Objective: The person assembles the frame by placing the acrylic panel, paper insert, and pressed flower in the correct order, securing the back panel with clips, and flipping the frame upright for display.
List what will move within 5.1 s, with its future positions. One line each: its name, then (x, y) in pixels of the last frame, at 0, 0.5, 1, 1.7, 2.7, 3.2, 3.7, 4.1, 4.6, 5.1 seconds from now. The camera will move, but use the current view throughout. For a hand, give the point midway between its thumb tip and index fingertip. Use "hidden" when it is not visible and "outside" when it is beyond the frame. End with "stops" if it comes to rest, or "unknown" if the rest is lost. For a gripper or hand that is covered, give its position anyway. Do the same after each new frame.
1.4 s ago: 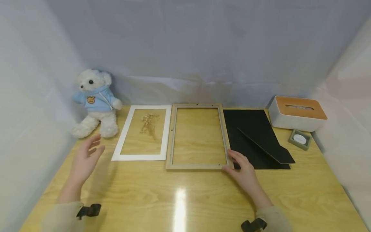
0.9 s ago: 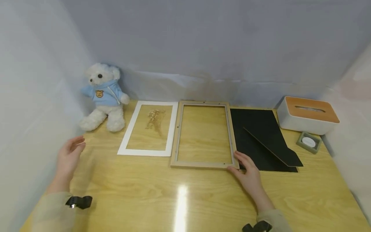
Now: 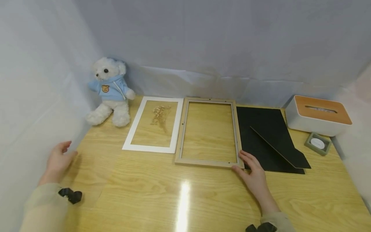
clear acrylic panel: (83, 175) (83, 176) (83, 179) (83, 178) (93, 164) (122, 146) (152, 134) (177, 131) (199, 130) (208, 131)
left hand: (72, 144) (68, 150) (67, 150) (62, 149) (73, 137) (97, 126) (125, 121) (147, 120) (162, 119) (172, 112)

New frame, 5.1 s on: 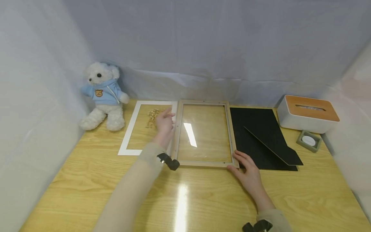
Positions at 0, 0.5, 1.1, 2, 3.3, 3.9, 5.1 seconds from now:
left hand: (167, 115) (174, 115) (175, 118) (173, 118) (175, 118) (177, 119) (174, 123)

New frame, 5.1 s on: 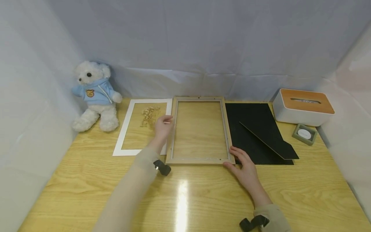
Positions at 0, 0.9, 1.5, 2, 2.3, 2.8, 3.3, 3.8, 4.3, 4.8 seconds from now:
left hand: (168, 122) (167, 146) (167, 146) (168, 146) (164, 145) (127, 140) (116, 143) stops

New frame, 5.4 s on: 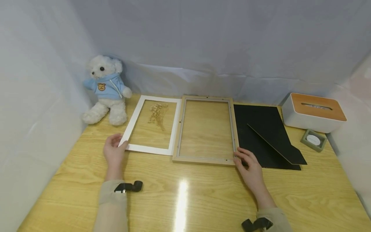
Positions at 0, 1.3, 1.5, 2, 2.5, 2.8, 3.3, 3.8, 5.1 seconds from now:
white paper mat insert: (153, 123) (151, 118) (154, 117) (187, 123) (207, 128) stops
left hand: (122, 137) (119, 133) (122, 133) (155, 137) (176, 143) (179, 144) (180, 145) (178, 146) (172, 143)

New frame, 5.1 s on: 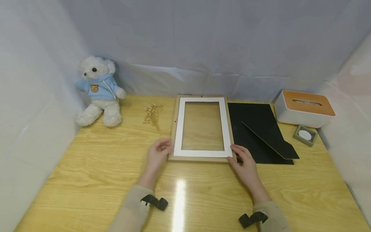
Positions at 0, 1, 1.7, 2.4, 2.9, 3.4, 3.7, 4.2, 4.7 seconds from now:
left hand: (168, 143) (168, 143) (168, 144) (168, 144) (168, 144) (168, 144) (168, 144) (168, 144) (158, 132)
right hand: (223, 151) (215, 111) (213, 101) (213, 104) (213, 106) (214, 113) (220, 126) (224, 145) (224, 151)

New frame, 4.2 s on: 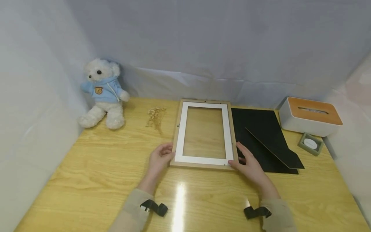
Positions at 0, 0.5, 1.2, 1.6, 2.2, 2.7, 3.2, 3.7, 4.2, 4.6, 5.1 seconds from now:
dried pressed flower sprig: (155, 117) (155, 117) (155, 117) (155, 117) (157, 115) (160, 114) (162, 113) (165, 114) (165, 113) (166, 109) (186, 108)
left hand: (170, 148) (160, 136) (153, 126) (155, 126) (153, 127) (153, 126) (158, 124) (156, 123) (154, 123) (154, 120) (173, 122)

